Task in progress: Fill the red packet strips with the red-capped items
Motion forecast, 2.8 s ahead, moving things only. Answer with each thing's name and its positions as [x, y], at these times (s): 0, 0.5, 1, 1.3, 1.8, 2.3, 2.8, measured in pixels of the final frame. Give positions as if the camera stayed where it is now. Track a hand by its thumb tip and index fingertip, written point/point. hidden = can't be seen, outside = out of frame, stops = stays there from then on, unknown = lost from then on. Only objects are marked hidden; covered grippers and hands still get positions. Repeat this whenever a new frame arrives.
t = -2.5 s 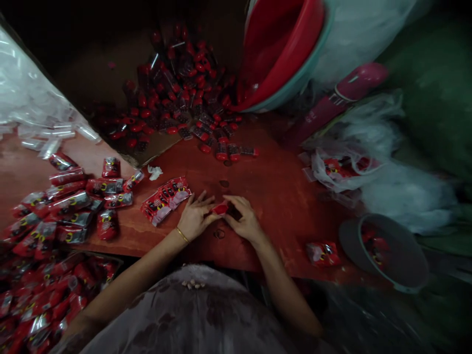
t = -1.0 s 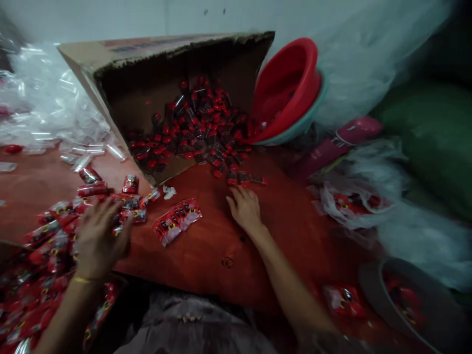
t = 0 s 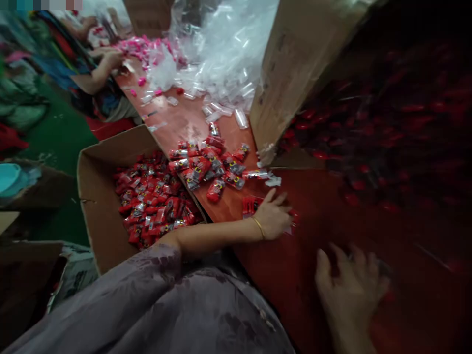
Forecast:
red printed packet: hidden [325, 229] [326, 243] [332, 239] [330, 238] [337, 244] [340, 250]
red-capped clear container: hidden [354, 256] [354, 256] [354, 256] [342, 258] [340, 293] [335, 281]
left hand: [291, 218]/[289, 221] [322, 233]/[323, 221] unknown
right hand: [323, 251]/[328, 236] [325, 240]/[312, 234] [345, 255]/[325, 268] [350, 257]/[328, 257] [350, 272]/[357, 250] [343, 304]/[359, 286] [329, 282]/[352, 274]

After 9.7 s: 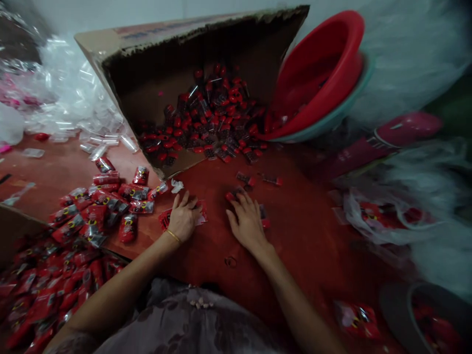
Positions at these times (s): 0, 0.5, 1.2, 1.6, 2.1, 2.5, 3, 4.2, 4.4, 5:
red printed packet: hidden [202, 212] [224, 208] [229, 214] [229, 213] [229, 213] [230, 217] [223, 206] [223, 203] [206, 205]
red-capped clear container: [263, 215] [263, 215] [263, 215] [263, 215] [263, 222] [260, 231] [248, 243] [238, 227] [236, 227] [216, 214]
left hand: [200, 212]/[203, 210] [203, 210]/[206, 208] [228, 213]/[226, 216] [234, 216]/[230, 217] [231, 208]/[226, 211] [229, 212]/[222, 215] [231, 215]/[226, 220] [236, 214]/[233, 217] [234, 212]/[234, 215] [218, 213]/[220, 217]
right hand: [230, 210]/[231, 202] [218, 223]/[216, 218] [233, 215]/[227, 220] [238, 218]/[232, 226] [273, 223]/[259, 211] [259, 240]/[262, 228] [248, 251]/[248, 236] [232, 229]/[236, 225] [229, 226]/[233, 218] [215, 221]/[216, 215]

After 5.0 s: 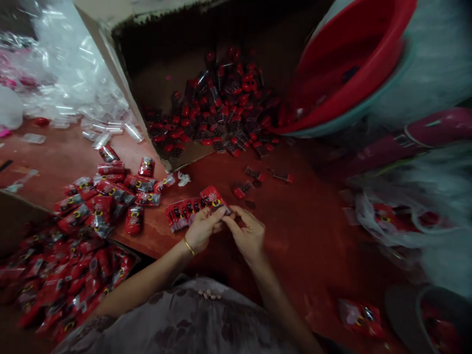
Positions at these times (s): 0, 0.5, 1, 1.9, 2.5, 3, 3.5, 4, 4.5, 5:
red printed packet: hidden [212, 208] [212, 208] [223, 204] [225, 206] [225, 205] [232, 215] [228, 206] [226, 203] [221, 197]
red-capped clear container: [243, 190] [242, 201] [250, 206] [250, 206] [250, 206] [257, 221] [244, 232] [244, 222] [239, 221] [236, 216]
left hand: [228, 209]/[229, 213] [176, 188]/[177, 185] [209, 210]/[213, 204] unknown
right hand: [224, 217]/[224, 210] [242, 206]/[240, 195] [231, 216]/[229, 208] [225, 211]/[218, 215] [236, 207]/[228, 206] [250, 224]/[255, 221] [240, 232]/[237, 231] [238, 220]/[238, 220] [233, 221]/[231, 218] [238, 223]/[234, 218]

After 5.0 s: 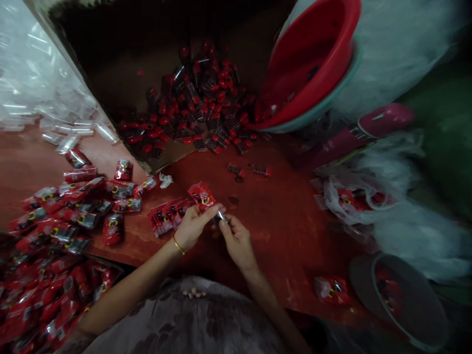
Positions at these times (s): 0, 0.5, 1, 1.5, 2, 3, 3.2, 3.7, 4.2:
red printed packet: [203, 197] [220, 210] [209, 194] [212, 198] [215, 195] [239, 223] [236, 223] [239, 229] [84, 198]
left hand: [221, 208]/[224, 211] [227, 227]/[217, 234] [222, 208]/[227, 208] [230, 209]/[230, 209] [234, 211]/[232, 209] [237, 230]/[239, 218] [234, 229]/[236, 218] [233, 233]/[234, 224] [112, 209]/[107, 224]
right hand: [222, 220]/[219, 216] [238, 211]/[241, 203] [230, 221]/[224, 230] [228, 225]/[222, 230] [235, 224]/[227, 229] [246, 228]/[238, 220] [243, 228]/[235, 222] [238, 229]/[233, 225] [235, 176]/[232, 168]

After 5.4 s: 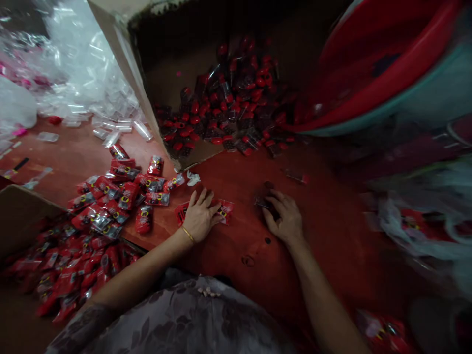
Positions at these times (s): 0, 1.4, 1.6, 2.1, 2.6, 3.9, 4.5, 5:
red printed packet: [225, 210] [240, 211] [243, 213] [245, 206] [242, 204] [254, 208] [247, 204] [239, 203]
red-capped clear container: [264, 205] [270, 203] [270, 203] [270, 203] [277, 219] [270, 233] [262, 225] [250, 220]
left hand: [221, 217]/[221, 205] [238, 210]/[237, 217] [240, 213]/[235, 222] [246, 205]/[236, 209] [243, 202]/[232, 207] [262, 221]/[243, 209] [261, 218]/[256, 217] [249, 215]/[245, 218]
right hand: [265, 208]/[264, 199] [239, 213]/[236, 224] [243, 215]/[240, 224] [253, 200]/[245, 206] [279, 228]/[286, 215] [265, 233]/[262, 228] [257, 225]/[252, 222] [249, 221]/[247, 219]

